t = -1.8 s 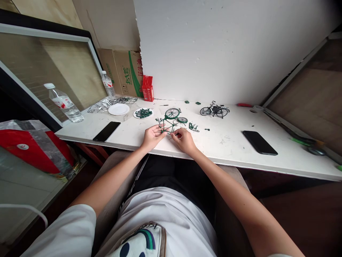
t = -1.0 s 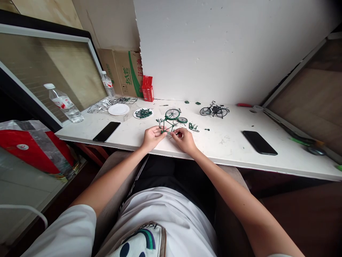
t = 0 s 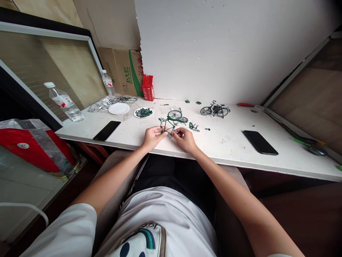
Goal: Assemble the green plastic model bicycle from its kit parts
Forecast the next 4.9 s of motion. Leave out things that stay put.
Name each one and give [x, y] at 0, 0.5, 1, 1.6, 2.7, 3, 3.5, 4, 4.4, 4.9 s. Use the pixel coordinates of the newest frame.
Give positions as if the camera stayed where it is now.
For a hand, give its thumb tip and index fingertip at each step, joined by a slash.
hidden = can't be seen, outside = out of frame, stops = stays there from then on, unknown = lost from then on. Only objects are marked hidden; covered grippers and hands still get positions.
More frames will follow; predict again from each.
left hand: [169, 133]/[167, 128] [168, 132]/[165, 127] [169, 132]/[166, 128] [168, 132]/[165, 128] [168, 132]/[165, 127] [167, 132]/[165, 126] [164, 128]/[161, 124] [166, 129]/[164, 125] stops

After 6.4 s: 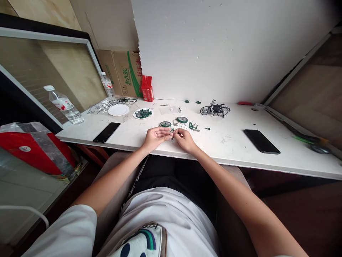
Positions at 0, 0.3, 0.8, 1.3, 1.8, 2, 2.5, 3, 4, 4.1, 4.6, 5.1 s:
small thin green bicycle part: [173, 136] [174, 135] [173, 137] [181, 129] [179, 130] [179, 129] [172, 136] [170, 131] stops
left hand: [173, 138]/[170, 130] [171, 134]/[168, 127] [167, 128]/[164, 126] [170, 136]/[169, 132] [165, 127]/[162, 127] [162, 124]/[159, 125] [159, 126]/[155, 124] [161, 125]/[158, 119] [169, 132]/[167, 125] stops
right hand: [173, 132]/[173, 136] [175, 128]/[173, 135] [172, 131]/[172, 134] [181, 124]/[181, 128] [180, 125]/[180, 130] [180, 125]/[180, 129] [172, 132]/[173, 137] [171, 134]/[171, 137] [169, 133]/[170, 138] stops

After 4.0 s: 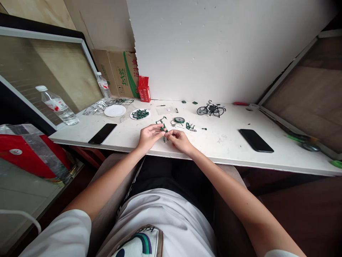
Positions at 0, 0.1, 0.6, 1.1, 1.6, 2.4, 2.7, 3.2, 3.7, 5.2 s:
right hand: [166, 134]/[167, 138] [165, 134]/[166, 138] [165, 134]/[166, 139] [165, 135]/[166, 140] [164, 137]/[165, 143] [164, 138]/[165, 142] [171, 129]/[168, 131] stops

